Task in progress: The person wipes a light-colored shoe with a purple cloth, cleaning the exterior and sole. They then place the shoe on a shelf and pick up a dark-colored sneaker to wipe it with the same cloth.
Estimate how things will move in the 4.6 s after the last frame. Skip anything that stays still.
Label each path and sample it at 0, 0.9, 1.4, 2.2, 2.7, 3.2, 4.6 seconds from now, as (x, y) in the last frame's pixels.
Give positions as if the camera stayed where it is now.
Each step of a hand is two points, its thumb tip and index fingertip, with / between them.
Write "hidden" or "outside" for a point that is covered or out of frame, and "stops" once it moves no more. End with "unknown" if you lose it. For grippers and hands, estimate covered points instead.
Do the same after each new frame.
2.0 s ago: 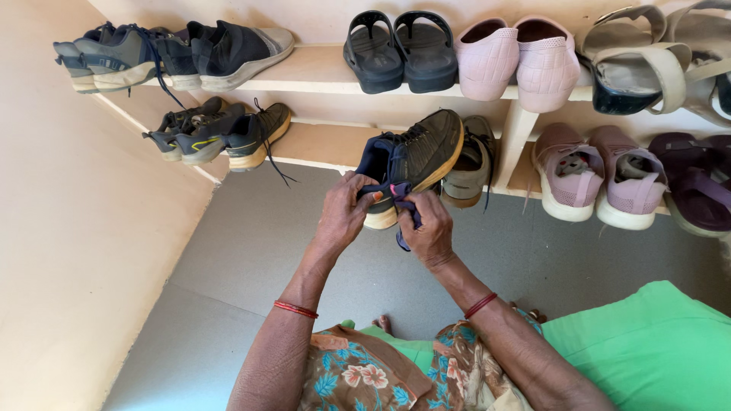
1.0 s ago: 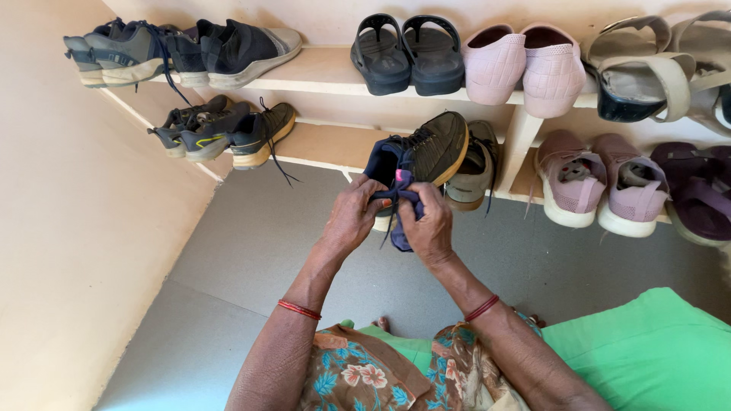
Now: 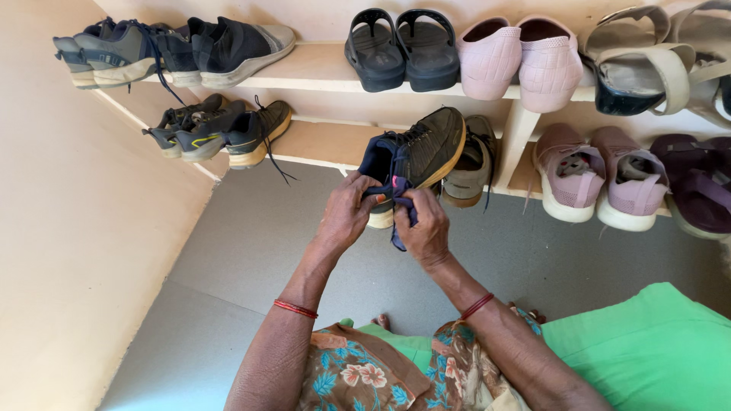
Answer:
dark sneaker with cream sole: (410, 159) (411, 159) (412, 160) (400, 171) (399, 173) (406, 174) (388, 166)
purple cloth: (401, 208) (415, 203) (419, 196) (446, 154) (438, 158) (440, 165) (444, 157)
left hand: (380, 196)/(379, 189) (378, 197)/(379, 189) (380, 210)/(373, 187) (366, 207)/(371, 198) (385, 175)/(374, 186) (391, 181)/(393, 185) (382, 176)/(383, 184)
right hand: (408, 200)/(408, 198) (422, 188)/(423, 188) (421, 191)/(425, 185) (452, 132)/(451, 119) (443, 140)/(448, 131) (446, 143)/(452, 137) (454, 137)/(461, 127)

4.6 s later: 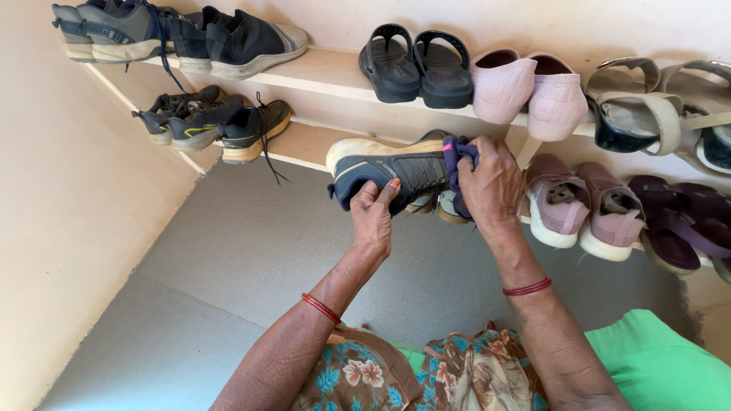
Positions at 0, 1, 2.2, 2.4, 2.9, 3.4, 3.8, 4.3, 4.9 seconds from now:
purple cloth: (456, 171) (458, 180) (436, 166) (467, 176) (472, 182) (464, 180) (440, 174) (443, 180) (415, 195)
left hand: (395, 183)/(396, 190) (414, 199)/(411, 205) (402, 195)/(401, 204) (405, 200)/(403, 210) (397, 196)/(398, 200) (390, 192)/(383, 200) (397, 196)/(396, 199) (414, 205)/(411, 215) (414, 205)/(413, 206)
right hand: (468, 155)/(475, 146) (467, 157)/(467, 150) (439, 174)/(444, 166) (470, 153)/(480, 148) (483, 158)/(491, 155) (474, 157)/(480, 155) (443, 165)/(450, 160) (445, 159)/(450, 155) (409, 179)/(413, 177)

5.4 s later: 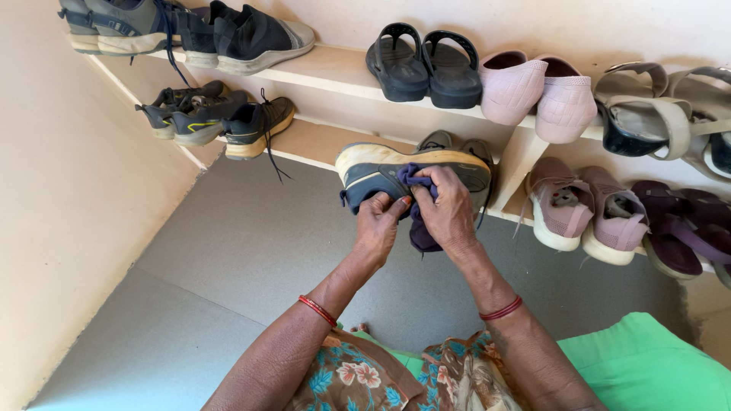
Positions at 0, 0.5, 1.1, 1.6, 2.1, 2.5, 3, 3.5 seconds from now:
purple cloth: (418, 201) (411, 205) (423, 192) (430, 190) (412, 200) (411, 208) (403, 208) (429, 201)
left hand: (408, 197)/(409, 206) (402, 198)/(405, 199) (386, 190)/(387, 192) (384, 189)/(381, 191) stops
right hand: (415, 186)/(420, 178) (411, 191)/(415, 184) (429, 182)/(431, 180) (436, 181)/(438, 177) (417, 192)/(418, 188) (418, 199)/(420, 195) (410, 198)/(410, 196) (428, 180)/(430, 177)

